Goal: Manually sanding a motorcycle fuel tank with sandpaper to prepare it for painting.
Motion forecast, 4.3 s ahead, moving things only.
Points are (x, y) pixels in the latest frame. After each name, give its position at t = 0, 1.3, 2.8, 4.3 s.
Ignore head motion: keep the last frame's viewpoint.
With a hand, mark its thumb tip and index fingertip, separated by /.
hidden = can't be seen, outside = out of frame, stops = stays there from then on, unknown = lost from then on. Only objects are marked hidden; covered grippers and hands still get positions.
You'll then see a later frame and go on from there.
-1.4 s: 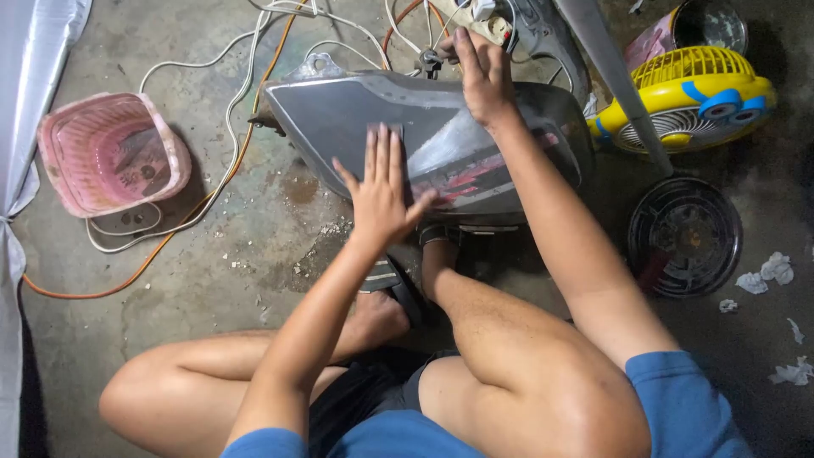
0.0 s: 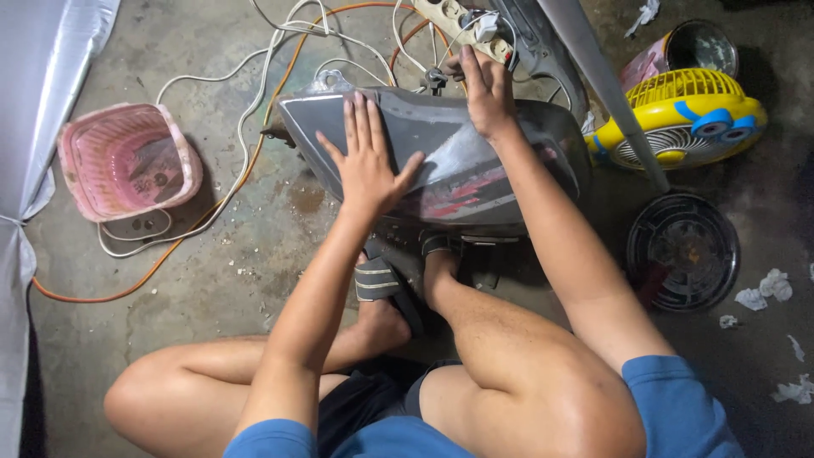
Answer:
folded piece of sandpaper: (364, 100) (397, 154) (430, 143) (414, 138)
left hand: (422, 151)/(368, 103) (437, 216)/(402, 156) (454, 218)/(442, 150) (458, 206)/(426, 139)

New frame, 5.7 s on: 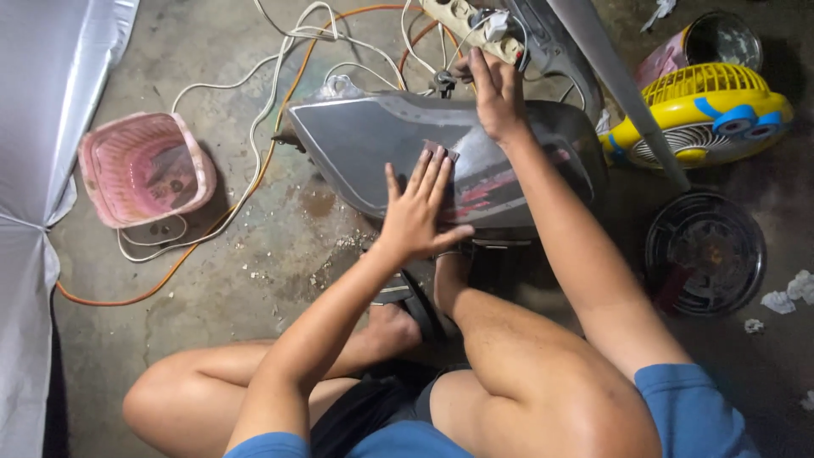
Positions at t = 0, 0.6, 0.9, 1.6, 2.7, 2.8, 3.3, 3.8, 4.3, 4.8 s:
folded piece of sandpaper: (439, 155) (403, 139) (372, 124) (437, 138) (390, 122) (430, 156) (369, 122) (396, 145) (368, 139) (349, 124)
left hand: (474, 230)/(446, 159) (454, 202)/(415, 141) (428, 177)/(381, 124) (475, 214)/(453, 139) (442, 187)/(402, 123) (466, 230)/(439, 157) (416, 175)/(380, 122) (437, 203)/(407, 147) (404, 184)/(377, 137) (406, 164)/(356, 121)

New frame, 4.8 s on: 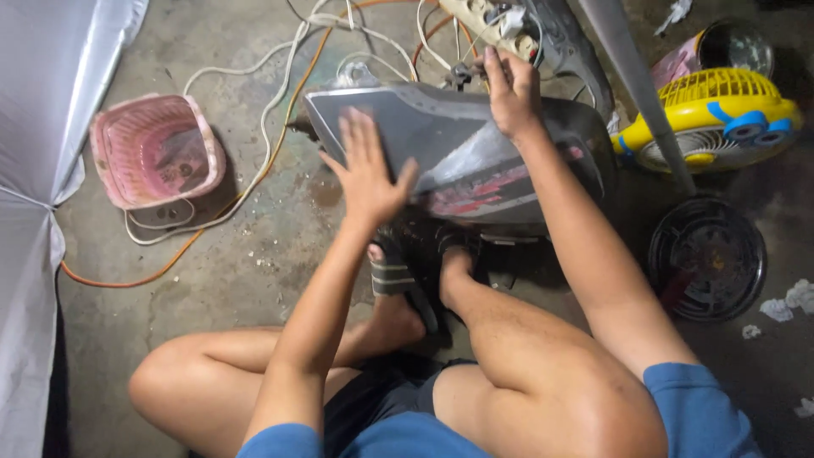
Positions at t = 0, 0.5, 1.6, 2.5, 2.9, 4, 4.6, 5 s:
folded piece of sandpaper: (360, 120) (411, 146) (418, 152) (395, 137) (366, 122) (365, 125) (361, 123) (328, 109)
left hand: (415, 161)/(367, 117) (449, 210)/(418, 149) (454, 216)/(428, 154) (428, 198)/(407, 139) (405, 168)/(375, 122) (402, 169)/(372, 125) (413, 154)/(364, 121) (386, 133)/(336, 103)

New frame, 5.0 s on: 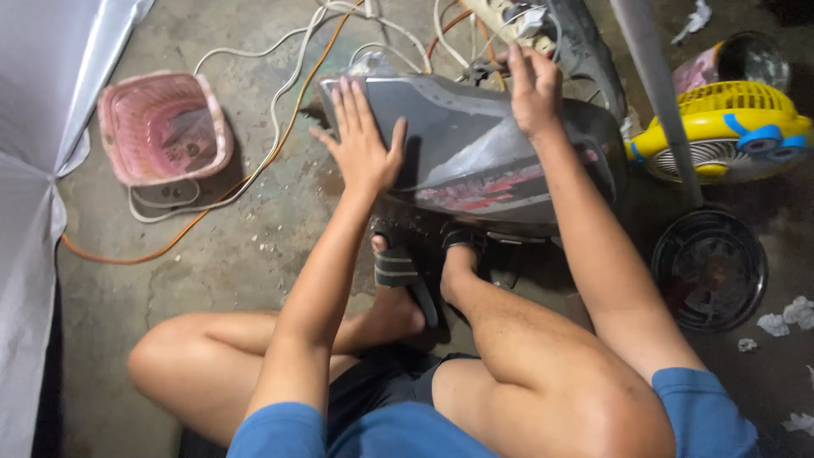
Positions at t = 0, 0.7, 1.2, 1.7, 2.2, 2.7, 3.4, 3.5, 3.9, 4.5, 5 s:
folded piece of sandpaper: (346, 89) (390, 123) (390, 119) (368, 92) (365, 72) (423, 97) (456, 156) (455, 116) (455, 168) (433, 163) (428, 154)
left hand: (403, 120)/(354, 84) (441, 170)/(397, 123) (438, 166)/(397, 118) (424, 135)/(378, 89) (422, 116)/(372, 74) (472, 154)/(434, 97) (489, 225)/(462, 156) (488, 183)/(462, 118) (479, 238)/(459, 168) (449, 235)/(441, 167) (451, 221)/(438, 156)
right hand: (512, 50)/(497, 57) (522, 43)/(504, 53) (513, 47)/(498, 57) (514, 48)/(499, 59) (513, 51)/(499, 61) (514, 50)/(500, 61) (516, 53)/(499, 66) (519, 54)/(501, 66) (516, 53)/(499, 72) (537, 45)/(504, 57) (538, 45)/(503, 59)

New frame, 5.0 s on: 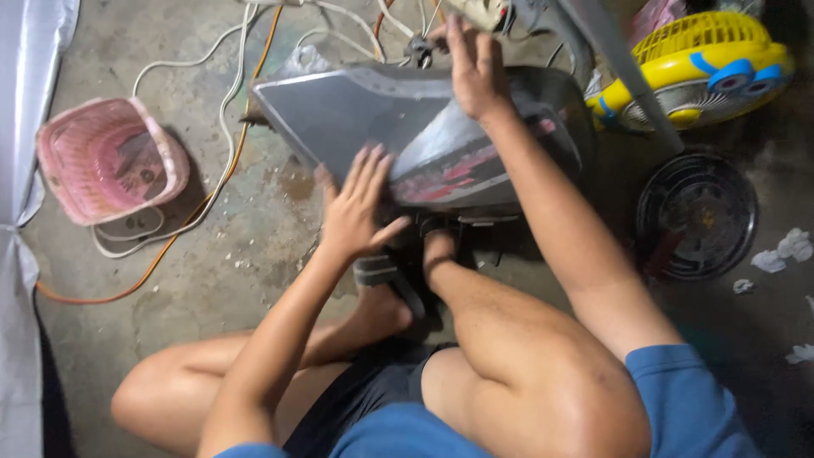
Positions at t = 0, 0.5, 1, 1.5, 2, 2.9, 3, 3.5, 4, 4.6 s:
folded piece of sandpaper: (375, 156) (414, 112) (429, 86) (432, 88) (425, 97) (417, 137) (415, 154) (419, 120) (407, 122) (398, 149)
left hand: (412, 221)/(386, 157) (459, 185)/(426, 112) (466, 158)/(440, 88) (461, 153)/(442, 92) (456, 167)/(435, 100) (458, 205)/(427, 140) (455, 220)/(424, 155) (431, 176)/(428, 121) (393, 173)/(417, 123) (385, 149)/(370, 134)
right hand: (455, 24)/(429, 43) (454, 22)/(430, 41) (450, 21)/(429, 40) (449, 22)/(430, 40) (444, 19)/(430, 39) (442, 31)/(426, 44) stops

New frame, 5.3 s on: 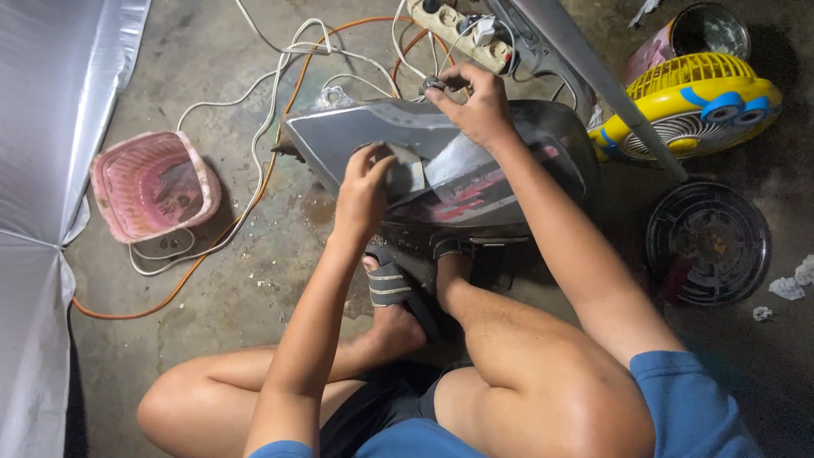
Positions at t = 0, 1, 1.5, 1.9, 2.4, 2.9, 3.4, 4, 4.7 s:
folded piece of sandpaper: (399, 172) (376, 135) (375, 139) (401, 155) (357, 145) (401, 158) (391, 144) (423, 155) (399, 123)
left hand: (385, 176)/(394, 158) (399, 163)/(393, 121) (408, 173)/(400, 127) (452, 214)/(428, 148) (398, 169)/(372, 125) (452, 212)/(424, 150) (436, 189)/(417, 135) (464, 212)/(452, 150) (448, 176)/(428, 117)
right hand: (431, 94)/(440, 82) (460, 65)/(442, 79) (455, 65)/(437, 73) (462, 63)/(442, 69) (464, 66)/(446, 70) (459, 65)/(448, 76) (453, 67)/(451, 64) (458, 55)/(460, 73) (470, 52)/(476, 82)

